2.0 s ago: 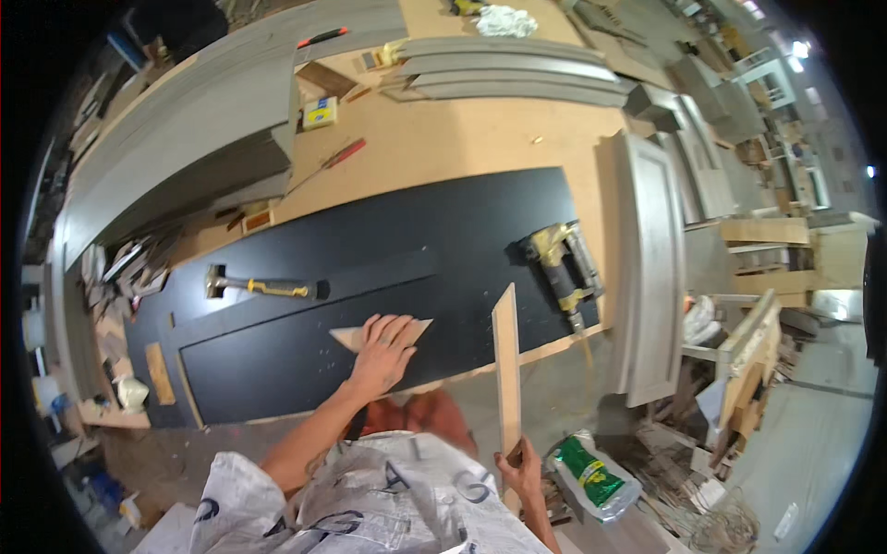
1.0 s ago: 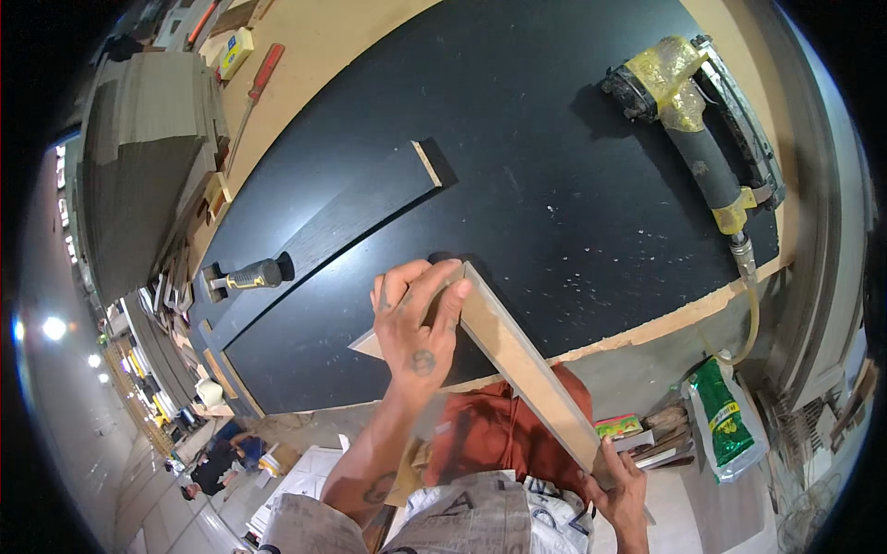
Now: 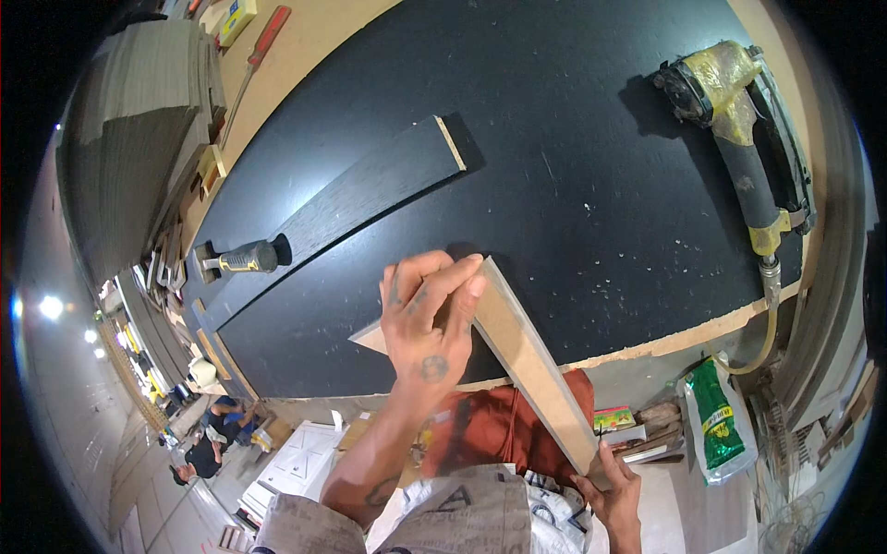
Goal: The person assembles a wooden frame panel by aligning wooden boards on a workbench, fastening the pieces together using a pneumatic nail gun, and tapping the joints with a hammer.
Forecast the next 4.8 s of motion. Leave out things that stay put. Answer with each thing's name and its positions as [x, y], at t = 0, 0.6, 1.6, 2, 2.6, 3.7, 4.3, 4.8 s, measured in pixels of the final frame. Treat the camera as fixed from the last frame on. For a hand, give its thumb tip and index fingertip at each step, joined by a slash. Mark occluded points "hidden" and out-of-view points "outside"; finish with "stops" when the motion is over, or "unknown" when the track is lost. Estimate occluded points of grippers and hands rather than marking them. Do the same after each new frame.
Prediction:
short mitered wooden board: [412, 319] [415, 312] [437, 312] [441, 301] [416, 320] [410, 324] [413, 323] [310, 359]
long mitered wooden board: [539, 379] [541, 385] [556, 382] [558, 370] [547, 407] [536, 405] [547, 411] [480, 365]
yellow pneumatic nail gun: [739, 133] [739, 133] [739, 133] [727, 159] [681, 216] [624, 248] [633, 233] [758, 86]
left hand: [484, 284]/[472, 263] [500, 297]/[466, 266] [527, 280]/[516, 264] [524, 273]/[515, 261] [519, 286]/[503, 260] [503, 294]/[488, 265] [508, 287]/[494, 259] [333, 294]/[320, 286]

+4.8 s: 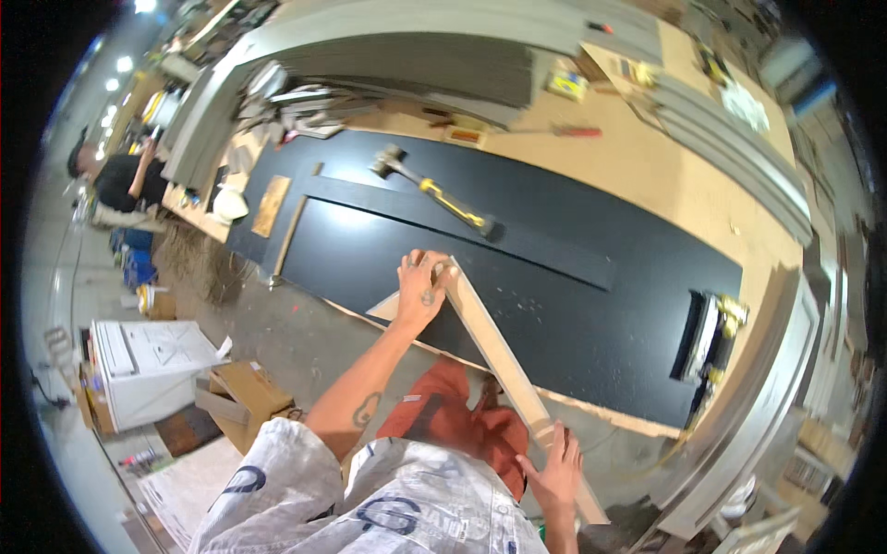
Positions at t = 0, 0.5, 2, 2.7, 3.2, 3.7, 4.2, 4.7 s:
short mitered wooden board: [409, 296] [321, 249] [294, 239] stops
long mitered wooden board: [516, 381] [455, 269] [457, 250] stops
short mitered wooden board: hidden hidden hidden [323, 151] [310, 217] [498, 328] [558, 375] [563, 367]
long mitered wooden board: hidden hidden hidden [721, 175] [698, 151] [690, 533] [551, 501] [568, 449]
left hand: [453, 275]/[447, 263] [347, 264]/[337, 245] [343, 138]/[341, 123] [317, 170]/[313, 145] [313, 229]/[317, 219] [496, 357]/[524, 319] [520, 379]/[552, 391] [570, 388]/[592, 359]
right hand: [531, 454]/[563, 423] [511, 313]/[513, 294] [608, 263]/[612, 257] [681, 157]/[684, 136] [662, 157]/[655, 138] unknown

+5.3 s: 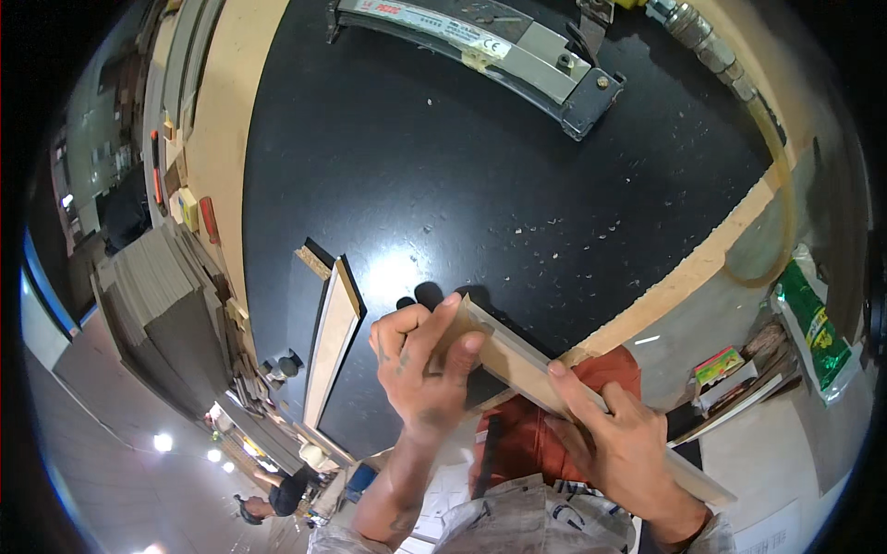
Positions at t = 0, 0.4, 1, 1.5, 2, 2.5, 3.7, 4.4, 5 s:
short mitered wooden board: [432, 346] [429, 345] [427, 343] [429, 343] [422, 354] [399, 369] hidden [411, 369] hidden
long mitered wooden board: [589, 404] [586, 404] [585, 400] [590, 394] [585, 390] [543, 405] hidden [589, 432] outside
yellow pneumatic nail gun: [513, 30] [513, 30] [513, 30] [513, 30] [513, 30] [513, 30] [536, 222] [574, 72] outside
left hand: [487, 342]/[454, 302] [483, 338]/[447, 302] [485, 337]/[448, 304] [492, 334]/[459, 301] [484, 323]/[457, 296] [439, 326]/[420, 309] unknown
right hand: [559, 431]/[555, 370] [557, 428]/[552, 366] [560, 430]/[557, 363] [563, 425]/[562, 358] [563, 413]/[556, 349] [539, 373]/[532, 306] [517, 260]/[590, 189] [551, 67]/outside unknown

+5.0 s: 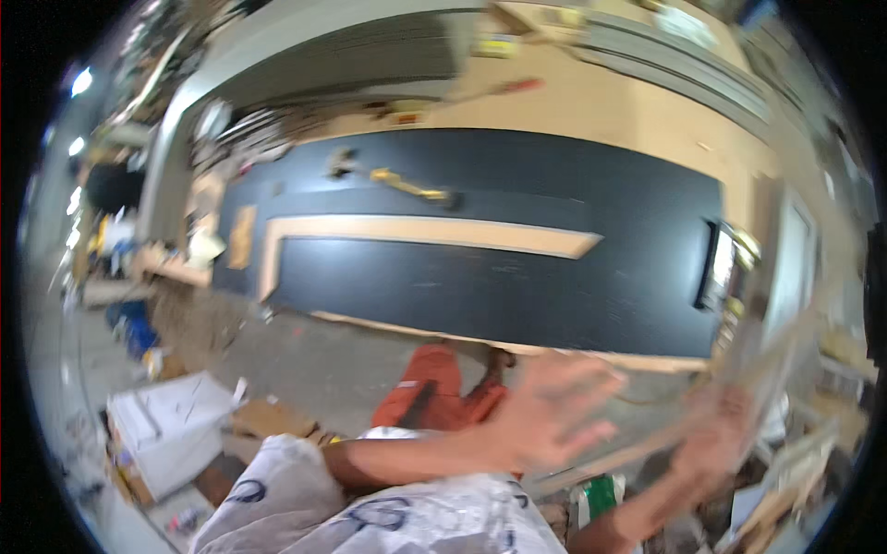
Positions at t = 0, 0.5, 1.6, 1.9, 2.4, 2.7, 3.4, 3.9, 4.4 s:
short mitered wooden board: [793, 339] [606, 307] [567, 304] [566, 301] [578, 284] stops
long mitered wooden board: [644, 446] [434, 335] [416, 351] [414, 352] [434, 338] [437, 346] stops
yellow pneumatic nail gun: [729, 269] [729, 269] [729, 269] [729, 269] [729, 269] [729, 269] [729, 269] [731, 271] [647, 272]
left hand: [597, 419]/[611, 373] [378, 340]/[383, 306] [314, 331]/[320, 298] [314, 331]/[319, 299] [372, 329]/[375, 281] [572, 267]/[571, 207] [568, 249]/[556, 197] [579, 252]/[564, 205] [585, 256]/[570, 206]
right hand: [723, 401]/[718, 388] [560, 358]/[556, 353] [557, 325]/[599, 301] [556, 323]/[597, 300] [554, 322]/[595, 299] [554, 330]/[594, 301] [597, 319]/[613, 296] [731, 295]/[748, 291] [643, 279]/[666, 292]

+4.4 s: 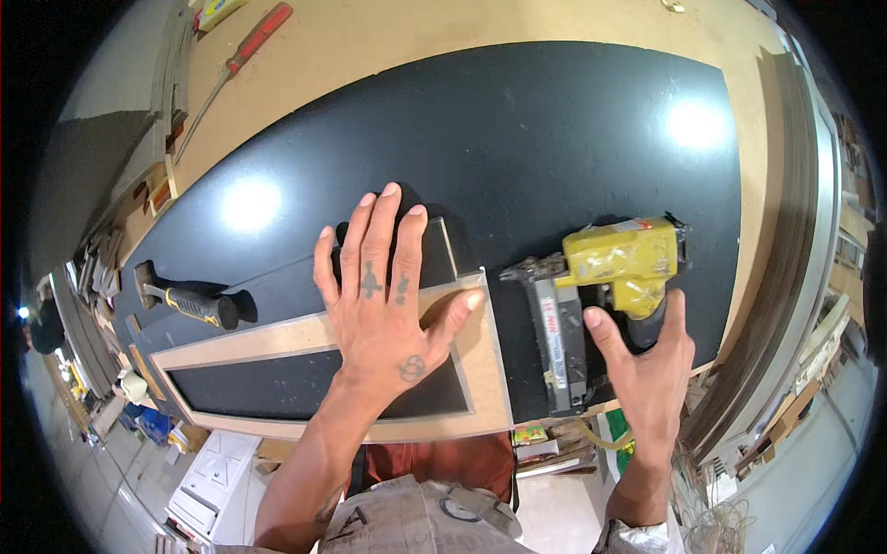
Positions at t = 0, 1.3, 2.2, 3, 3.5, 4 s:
short mitered wooden board: [172, 391] [172, 391] [193, 392] stops
long mitered wooden board: [302, 335] [302, 335] [245, 304] [220, 299] [193, 317] [196, 318]
short mitered wooden board: [481, 357] [481, 357] [421, 425] [406, 426] hidden hidden
long mitered wooden board: [367, 431] [367, 431] [336, 394] [321, 387] [296, 381] [293, 378]
yellow pneumatic nail gun: [603, 288] [635, 425] [266, 451] [272, 462] [258, 450] [255, 449]
left hand: [475, 295]/[418, 210] [231, 390]/[201, 364] [225, 419]/[216, 394] [222, 413]/[209, 386] [221, 415]/[205, 378] [222, 414]/[206, 376]
right hand: [594, 310]/[641, 307] [628, 455]/[637, 410] [246, 426]/[256, 429] [262, 457]/[273, 452] [246, 445]/[253, 440] [244, 442]/[252, 436]

